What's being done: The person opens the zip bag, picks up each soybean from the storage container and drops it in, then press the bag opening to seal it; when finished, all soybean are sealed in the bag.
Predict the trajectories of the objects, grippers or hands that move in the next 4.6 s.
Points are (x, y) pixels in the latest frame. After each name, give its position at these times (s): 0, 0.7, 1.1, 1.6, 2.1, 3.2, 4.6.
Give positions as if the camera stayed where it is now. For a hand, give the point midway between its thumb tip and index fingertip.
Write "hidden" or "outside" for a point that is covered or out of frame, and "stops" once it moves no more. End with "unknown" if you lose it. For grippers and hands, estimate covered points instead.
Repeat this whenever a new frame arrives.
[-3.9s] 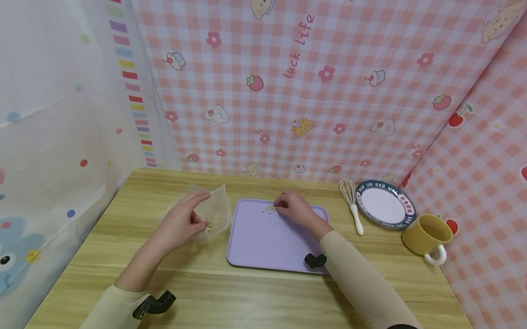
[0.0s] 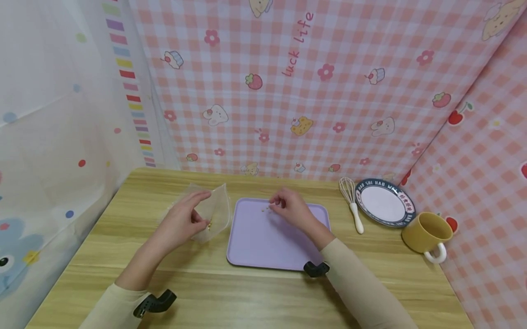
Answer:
small yellow soybean: (270, 211) (270, 211) (269, 213) (270, 214) (256, 203) (226, 203) hidden
right hand: (269, 203) (268, 211) (268, 212) (269, 212) (255, 203) (226, 202) (274, 203)

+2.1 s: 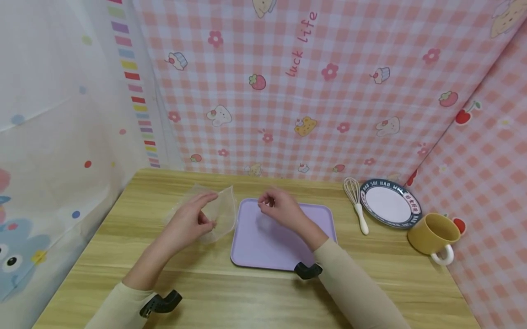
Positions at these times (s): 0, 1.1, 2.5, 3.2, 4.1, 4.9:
small yellow soybean: (259, 204) (230, 204) hidden hidden hidden hidden
small yellow soybean: hidden hidden (277, 211) (277, 211) (276, 211) (255, 204)
right hand: (259, 203) (230, 203) (277, 204) (276, 210) (275, 210) (254, 202)

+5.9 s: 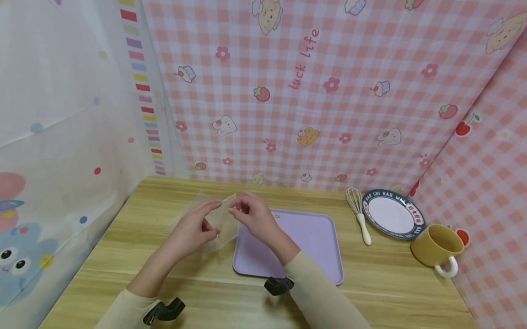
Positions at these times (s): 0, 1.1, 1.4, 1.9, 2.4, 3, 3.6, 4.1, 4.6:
small yellow soybean: hidden hidden (279, 215) (279, 215) (279, 214) (279, 216) (270, 212) (242, 212) (232, 206)
right hand: (230, 208) (272, 211) (282, 214) (277, 213) (277, 213) (278, 216) (269, 210) (244, 210) (234, 205)

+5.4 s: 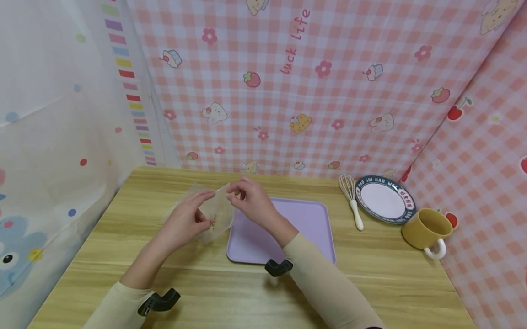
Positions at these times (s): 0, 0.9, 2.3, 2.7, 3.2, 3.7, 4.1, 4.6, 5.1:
small yellow soybean: hidden (264, 208) (263, 209) (261, 208) (251, 202) (233, 201) (225, 199) hidden hidden
right hand: (229, 194) (263, 203) (261, 207) (259, 207) (251, 201) (234, 201) (226, 199) stops

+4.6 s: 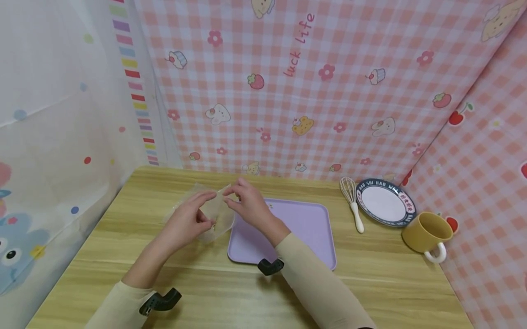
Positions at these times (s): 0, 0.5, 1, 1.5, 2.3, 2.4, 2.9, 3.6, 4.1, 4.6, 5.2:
small yellow soybean: hidden hidden hidden (271, 209) (271, 209) (272, 209) (273, 209) (260, 204) (238, 201) (229, 199) hidden
right hand: (225, 196) (227, 196) (242, 200) (268, 207) (270, 207) (270, 207) (271, 209) (260, 203) (239, 201) (230, 198) (231, 197)

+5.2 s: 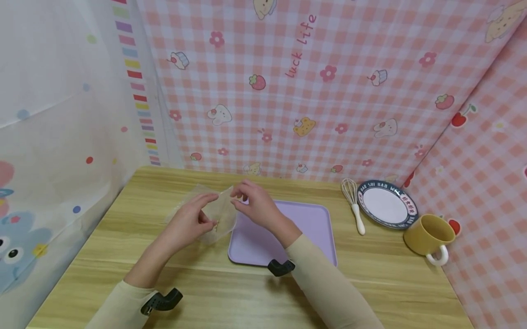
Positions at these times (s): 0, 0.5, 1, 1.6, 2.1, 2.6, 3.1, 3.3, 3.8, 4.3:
small yellow soybean: hidden hidden (271, 206) (271, 206) (271, 206) (273, 207) (270, 205) (265, 204) (245, 206) (229, 203)
right hand: (232, 198) (248, 198) (271, 198) (270, 205) (270, 204) (271, 207) (269, 204) (265, 203) (246, 206) (230, 203)

